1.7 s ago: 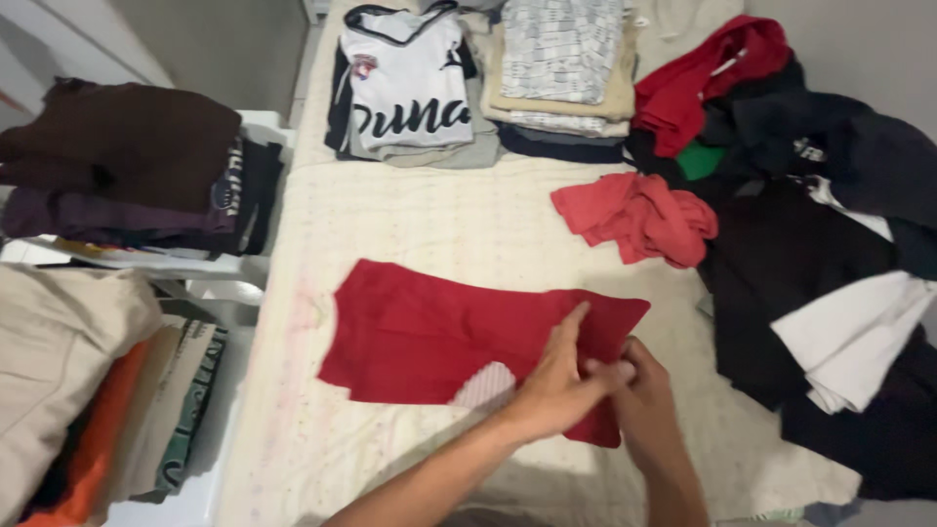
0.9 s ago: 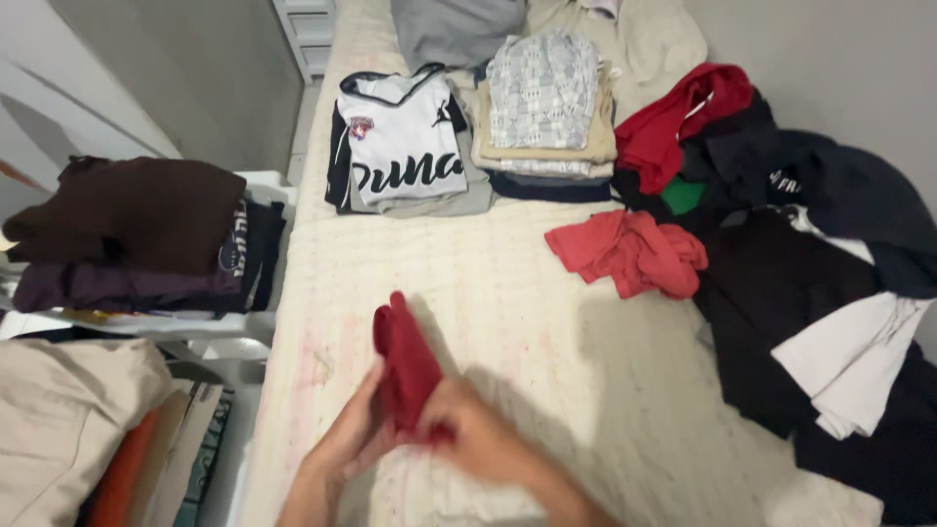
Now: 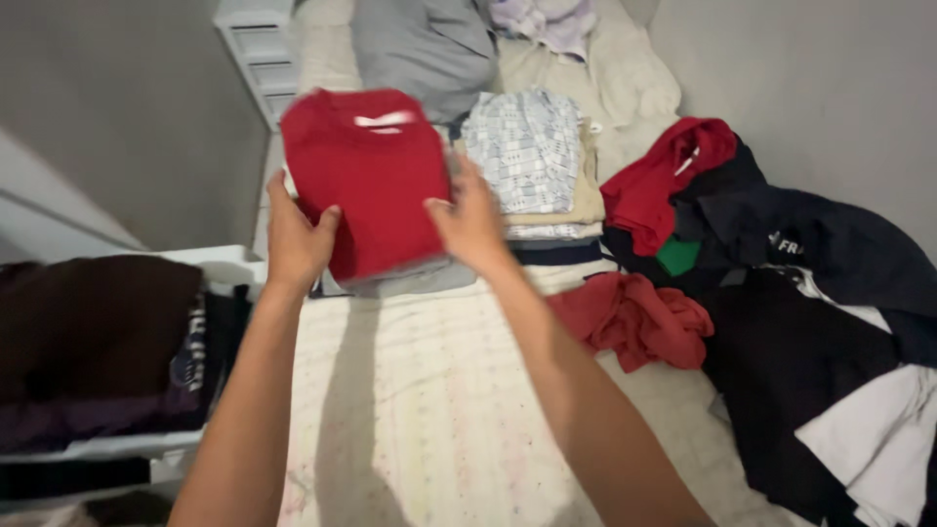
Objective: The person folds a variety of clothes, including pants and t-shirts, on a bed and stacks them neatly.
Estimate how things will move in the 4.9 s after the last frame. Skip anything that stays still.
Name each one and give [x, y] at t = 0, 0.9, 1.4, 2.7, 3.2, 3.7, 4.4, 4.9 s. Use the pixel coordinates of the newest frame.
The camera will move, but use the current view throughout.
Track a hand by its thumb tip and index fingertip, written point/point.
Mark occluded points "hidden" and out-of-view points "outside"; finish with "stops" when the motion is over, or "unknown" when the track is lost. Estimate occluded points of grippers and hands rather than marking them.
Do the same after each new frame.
coral t-shirt: [637, 319] [585, 357] [562, 436] outside outside outside [478, 420] [465, 388]
left hand: [343, 214]/[317, 180] [507, 437]/[495, 390] outside/[364, 513] outside outside outside [200, 369]/[202, 359] [310, 481]/[291, 485]
right hand: [428, 208]/[446, 165] [527, 393]/[516, 390] [812, 377]/[779, 387] [492, 492]/[481, 471] [605, 444]/[602, 432] [537, 512]/[523, 492] [716, 315]/[719, 306] [622, 445]/[645, 444]

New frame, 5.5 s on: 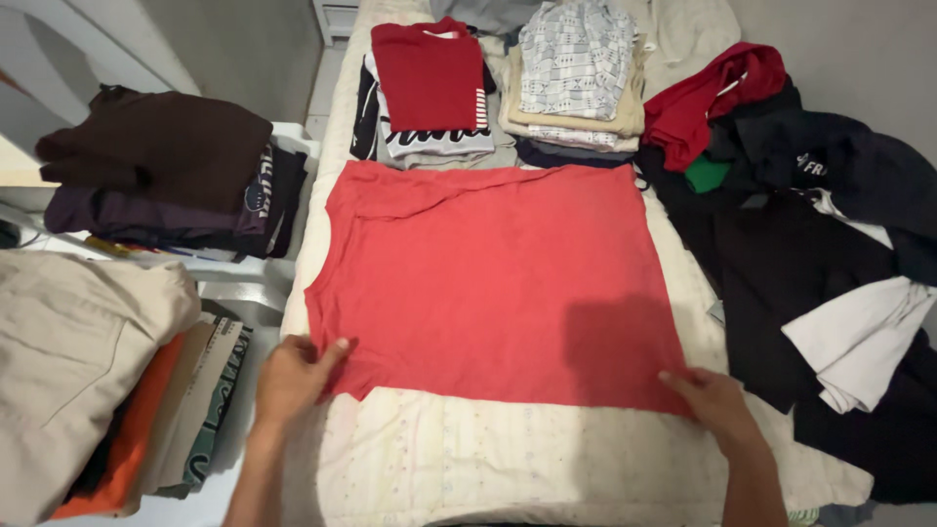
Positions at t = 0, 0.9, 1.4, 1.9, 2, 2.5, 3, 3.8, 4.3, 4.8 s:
coral t-shirt: [498, 285] [501, 357] [491, 308] [483, 305] [490, 307] [490, 301] [494, 298] [492, 324] [472, 321] [447, 323]
left hand: [334, 342]/[309, 346] [264, 418]/[254, 394] [318, 330]/[310, 309] [340, 294]/[327, 266] [349, 276]/[337, 239] [371, 257]/[368, 237] [352, 216]/[349, 208] [398, 314]/[377, 271] [389, 314]/[364, 271] [391, 312]/[364, 272]
right hand: [670, 370]/[675, 372] [781, 418]/[779, 404] [678, 314]/[680, 300] [660, 276]/[661, 266] [652, 250]/[661, 233] [627, 218]/[627, 209] [663, 231]/[657, 222] [572, 307]/[602, 272] [585, 305]/[589, 301] [490, 328]/[507, 293]

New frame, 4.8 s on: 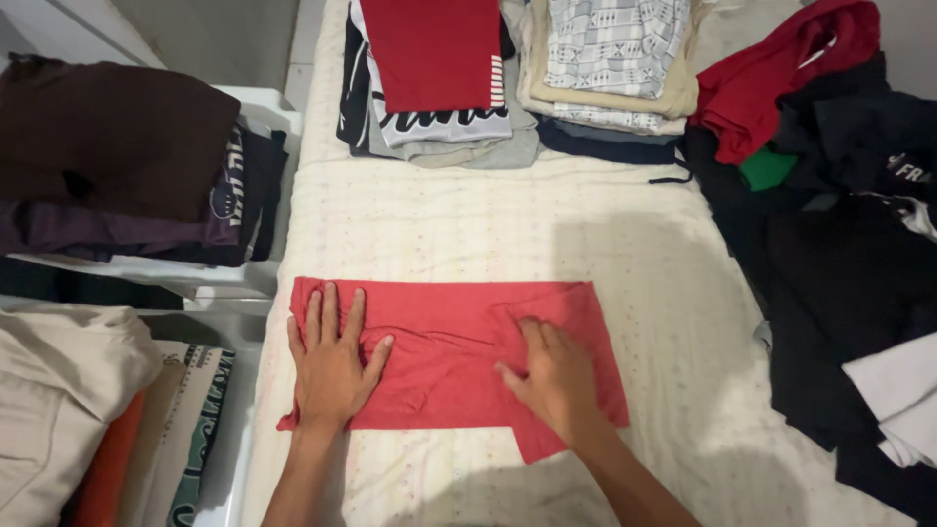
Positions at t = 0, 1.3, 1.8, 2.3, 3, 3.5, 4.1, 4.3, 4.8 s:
coral t-shirt: [454, 356] [501, 385] [465, 359] [490, 330] [443, 3] [437, 26] stops
red New York print t-shirt: [776, 73] [776, 73] [776, 73] [776, 73] [776, 73] [776, 73] [587, 321] [574, 376] [512, 369]
left hand: [389, 338]/[357, 290] [620, 435]/[596, 342] [429, 352]/[434, 342] [414, 305]/[468, 289] [408, 43]/outside [528, 216]/[526, 153] [603, 333]/[585, 258] [533, 386]/[554, 355] [320, 343]/[334, 348]
right hand: [503, 359]/[524, 319] [610, 381]/[612, 352] [510, 359]/[517, 343] [516, 394]/[527, 355] [488, 51]/[510, 4] [635, 118]/[685, 77] [632, 347]/[632, 345] [682, 434]/[675, 420] [829, 337]/[810, 327]

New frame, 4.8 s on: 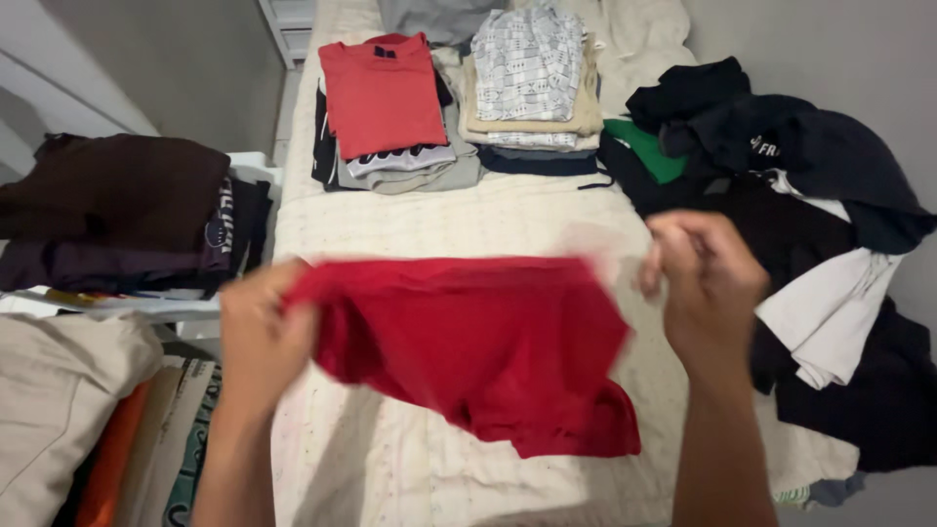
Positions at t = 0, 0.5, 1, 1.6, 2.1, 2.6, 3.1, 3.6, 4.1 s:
red New York print t-shirt: [476, 348] [450, 359] [426, 287] [426, 287] [426, 287] [426, 287] [426, 287] [436, 364] [440, 359]
green shirt with white trim: [646, 151] [646, 151] [602, 123] outside [676, 238] stops
dark sweatshirt with white lettering: [805, 154] [805, 154] [805, 154] [805, 154] [825, 183] [830, 173] [806, 175] [791, 198] [791, 198]
black t-shirt with white logo: [637, 187] [637, 187] [637, 187] [637, 187] [654, 134] [726, 44] [673, 139] hidden hidden
left hand: [301, 301]/[312, 305] [485, 317]/[485, 291] [566, 266]/[565, 233] [579, 207]/[584, 188] [632, 134]/[622, 119] [849, 12]/outside [848, 280]/[872, 260] [478, 293]/[477, 258] [403, 359]/[388, 350]
right hand: [670, 244]/[657, 240] [595, 261]/[584, 264] [608, 124]/[609, 112] outside [882, 264]/[896, 250] [884, 244]/[879, 239] [878, 311]/[906, 306] [732, 253]/[763, 230] [540, 347]/[545, 344]

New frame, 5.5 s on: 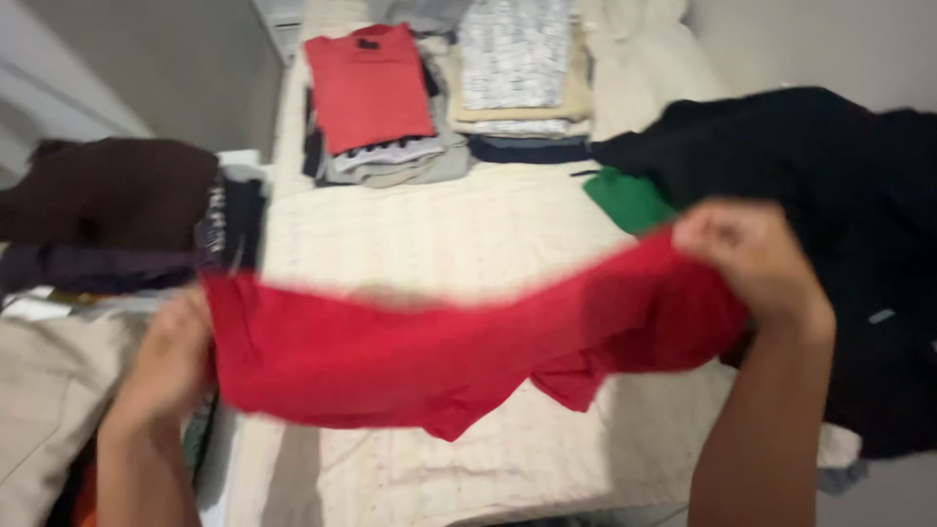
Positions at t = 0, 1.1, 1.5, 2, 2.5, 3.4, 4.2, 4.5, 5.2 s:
red New York print t-shirt: [476, 348] [480, 316] [438, 369] [454, 354] [428, 374] [450, 408] [460, 338] [456, 317] [464, 317]
left hand: [214, 275]/[246, 285] [368, 428]/[371, 426] [462, 285]/[467, 250] [338, 317]/[357, 321] [163, 356]/[175, 353] [274, 442]/[240, 421] [272, 237]/[258, 222] [319, 297]/[278, 275] [319, 301]/[290, 280]
right hand: [672, 230]/[669, 233] [651, 256]/[645, 241] [529, 284]/[539, 231] [570, 303]/[567, 288] [488, 194]/[499, 151] [630, 402]/[664, 370] [631, 180]/[624, 169] [577, 262]/[610, 242] [606, 295]/[641, 292]

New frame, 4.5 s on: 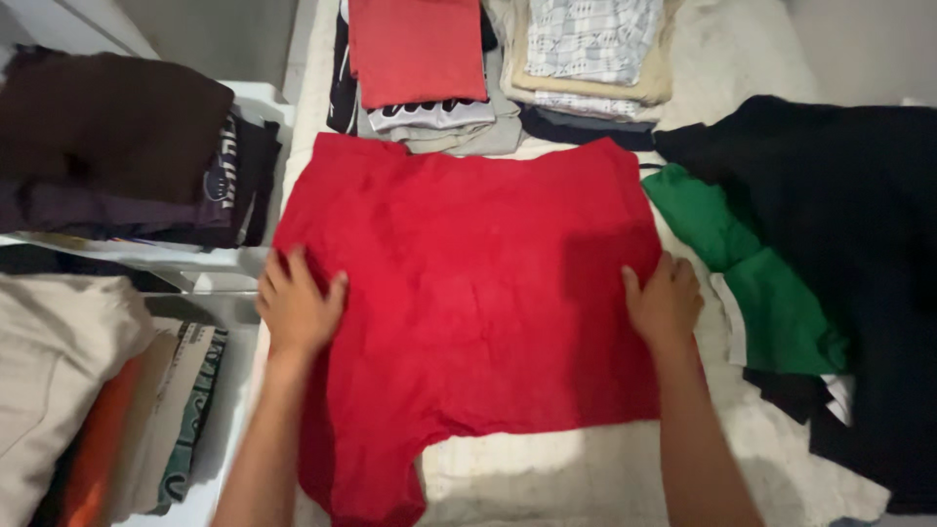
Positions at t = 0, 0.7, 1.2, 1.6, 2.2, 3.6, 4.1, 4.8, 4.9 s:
red New York print t-shirt: [476, 300] [479, 297] [480, 312] [476, 364] [480, 321] [469, 309] [479, 353] [463, 356] [453, 354]
left hand: [339, 276]/[295, 245] [340, 280]/[309, 252] [306, 453]/[285, 456] [236, 501]/[225, 485] [292, 364]/[276, 350] [291, 240]/[297, 243] [375, 362]/[361, 319] [409, 361]/[384, 313] [409, 361]/[385, 313]
right hand: [627, 272]/[667, 255] [652, 312]/[691, 315] [696, 418]/[686, 425] [759, 471]/[776, 461] [674, 343]/[689, 321] [648, 238]/[647, 225] [514, 347]/[522, 314] [638, 326]/[645, 317] [589, 337]/[594, 319]

